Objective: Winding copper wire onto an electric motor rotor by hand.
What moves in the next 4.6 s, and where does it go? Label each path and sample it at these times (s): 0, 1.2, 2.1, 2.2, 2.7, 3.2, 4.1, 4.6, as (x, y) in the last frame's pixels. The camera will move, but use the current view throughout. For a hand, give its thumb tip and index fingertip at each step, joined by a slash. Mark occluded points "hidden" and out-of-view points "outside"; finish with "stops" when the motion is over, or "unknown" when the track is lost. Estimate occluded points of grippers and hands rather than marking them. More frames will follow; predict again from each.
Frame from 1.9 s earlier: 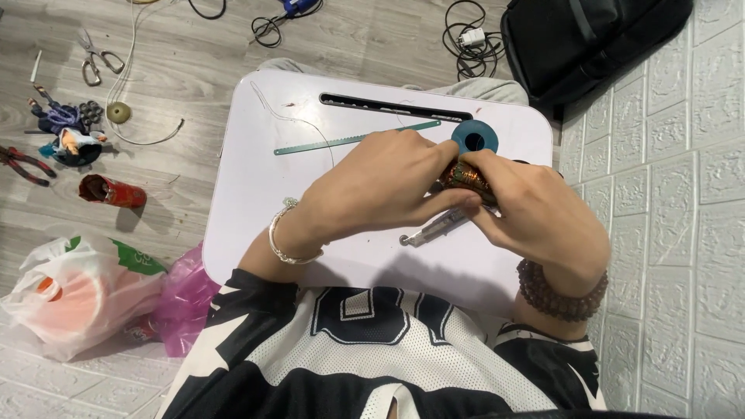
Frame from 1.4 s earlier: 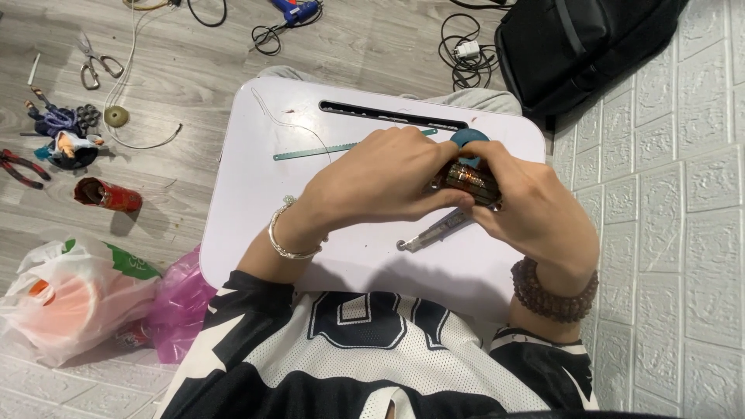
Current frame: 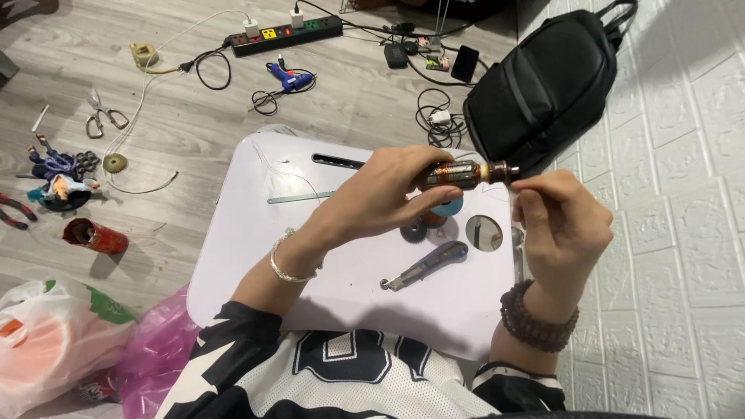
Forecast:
copper-wound motor rotor: (454, 175) (430, 112) (454, 215) (454, 213) (454, 205) (450, 198) (437, 155) (453, 126)
thin copper wire strand: (512, 192) (448, 174) (477, 177) (477, 172) (479, 167) (487, 180) (450, 174) (428, 171)
left hand: (458, 199)/(456, 174) (440, 131)/(446, 91) (472, 173)/(452, 198) (469, 164)/(460, 187) (471, 211)/(451, 195) (466, 204)/(433, 190) (443, 122)/(445, 158) (440, 112)/(447, 147)
right hand: (520, 185)/(520, 182) (461, 199)/(448, 194) (486, 174)/(478, 179) (484, 167)/(477, 172) (492, 157)/(485, 163) (490, 176)/(502, 178) (453, 172)/(449, 169) (428, 191)/(422, 193)

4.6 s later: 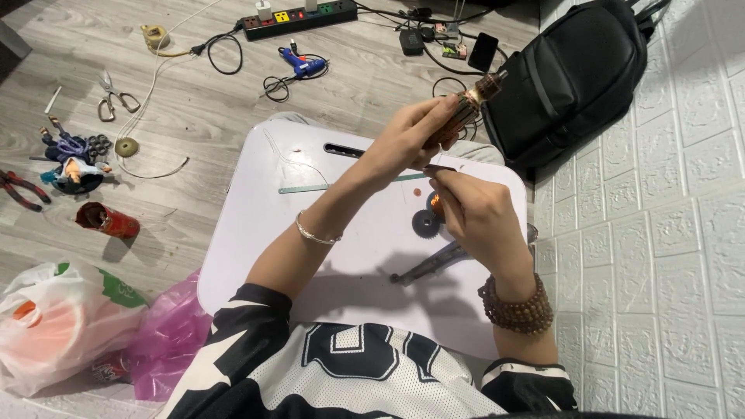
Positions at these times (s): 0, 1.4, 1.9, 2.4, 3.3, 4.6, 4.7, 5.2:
copper-wound motor rotor: (461, 113) (478, 120) (488, 121) (491, 129) (489, 131) (493, 182) (491, 180) (481, 185)
thin copper wire strand: (435, 161) (440, 176) (453, 177) (459, 177) hidden (517, 208) (515, 207) (510, 210)
left hand: (448, 98)/(454, 135) (463, 127)/(484, 106) (464, 144)/(490, 103) (464, 136)/(496, 110) (463, 146)/(496, 99) (467, 206)/(495, 144) (472, 205)/(492, 143) (472, 215)/(484, 164)
right hand: (435, 181)/(429, 183) (441, 194)/(436, 192) (454, 191)/(447, 190) (462, 191)/(456, 187) (480, 170)/(488, 163) (468, 201)/(519, 154) (472, 201)/(521, 158) (463, 201)/(496, 158)

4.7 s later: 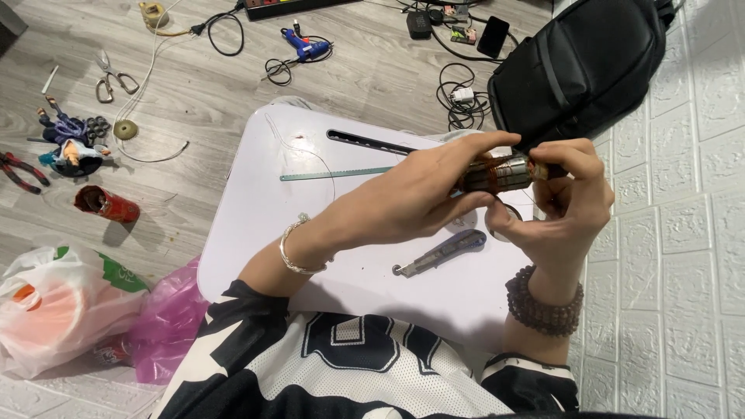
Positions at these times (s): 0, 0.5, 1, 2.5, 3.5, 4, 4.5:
left hand: (486, 199)/(511, 134) (486, 209)/(502, 157) (463, 202)/(487, 169) (484, 200)/(486, 159) (484, 199)/(494, 158) (478, 207)/(498, 156) (475, 206)/(493, 152)
right hand: (484, 194)/(539, 151) (475, 194)/(512, 150) (487, 192)/(524, 166) (490, 183)/(524, 157) stops

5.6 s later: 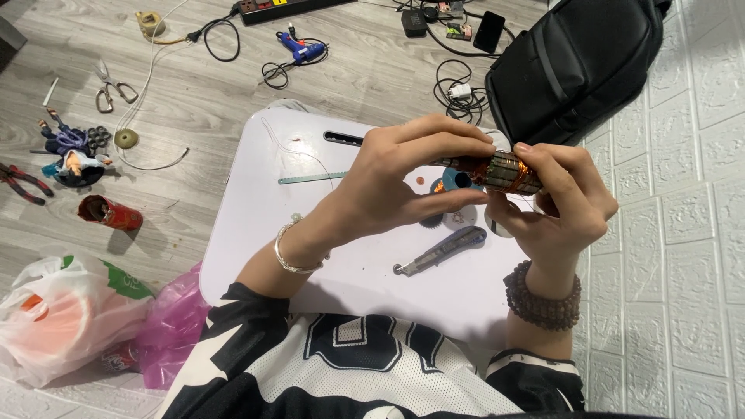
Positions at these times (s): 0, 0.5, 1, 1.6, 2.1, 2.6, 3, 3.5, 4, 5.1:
copper-wound motor rotor: (502, 171) (506, 169) (503, 174) (496, 180) (494, 179) (494, 178) (495, 178) (492, 180) (479, 183) (477, 194)
left hand: (479, 202)/(489, 152) (479, 194)/(493, 144) (481, 197)/(494, 155) (478, 203)/(492, 166) (460, 198)/(493, 164) (474, 197)/(497, 158) (474, 201)/(496, 161) (467, 195)/(491, 165) (455, 202)/(480, 169) (458, 218)/(471, 152)
right hand: (485, 178)/(519, 147) (486, 175)/(524, 146) (487, 177)/(521, 148) (478, 182)/(513, 151) (477, 185)/(512, 153) (479, 183)/(515, 152) (473, 184)/(512, 151) (471, 189)/(509, 155) (465, 191)/(493, 159) (450, 202)/(472, 170)

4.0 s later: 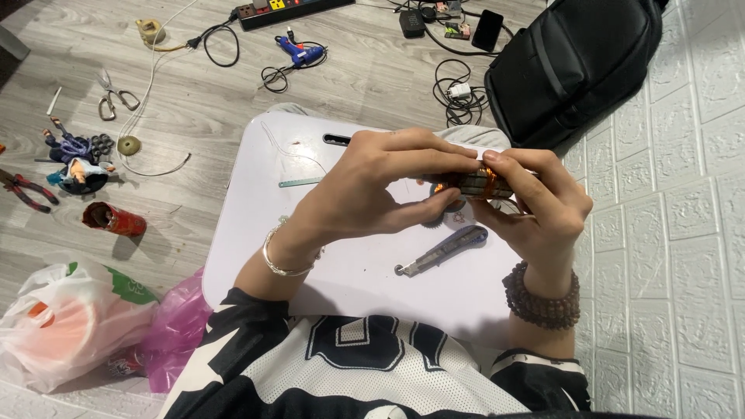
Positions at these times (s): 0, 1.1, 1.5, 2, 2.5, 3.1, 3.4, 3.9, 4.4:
copper-wound motor rotor: (475, 183) (473, 194) (490, 184) (496, 181) (498, 183) (491, 187) (483, 188) stops
left hand: (451, 202)/(474, 169) (454, 218)/(465, 152) (468, 180)/(455, 144) (465, 180)/(456, 173) (468, 186)/(462, 176) (471, 191)/(461, 184) (466, 192)/(451, 183) (450, 192)/(448, 177) (449, 197)/(449, 182)
right hand: (463, 191)/(489, 159) (449, 203)/(469, 170) (459, 187)/(492, 154) (472, 183)/(510, 152) (474, 180)/(514, 157) (468, 184)/(505, 166) (469, 184)/(495, 171) (466, 184)/(490, 167) (462, 188)/(483, 169)

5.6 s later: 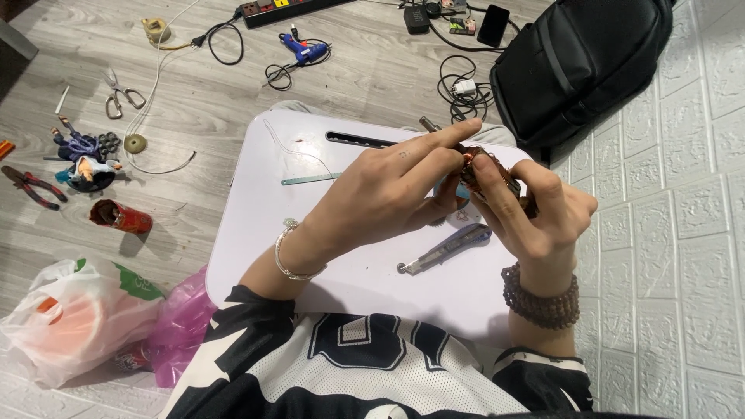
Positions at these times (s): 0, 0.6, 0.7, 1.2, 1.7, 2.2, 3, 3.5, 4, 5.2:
copper-wound motor rotor: (489, 177) (488, 177) (488, 177) (503, 183) (514, 179) (526, 184) (526, 189) (509, 184) (511, 187) (515, 194)
left hand: (453, 185)/(456, 165) (469, 187)/(465, 161) (470, 188)/(463, 167) (483, 195)/(480, 173) (493, 192)/(490, 178) (497, 186)/(491, 170) (482, 192)/(492, 184) (472, 184)/(474, 182) (483, 187)/(482, 174) (481, 193)/(484, 192)
right hand: (469, 165)/(476, 160) (472, 166)/(485, 157) (473, 167)/(487, 156) (476, 179)/(509, 157) (481, 170)/(533, 153) (487, 174)/(545, 161) (522, 217)/(530, 165) (504, 200)/(497, 162) (536, 193)/(501, 161) (547, 193)/(495, 178)

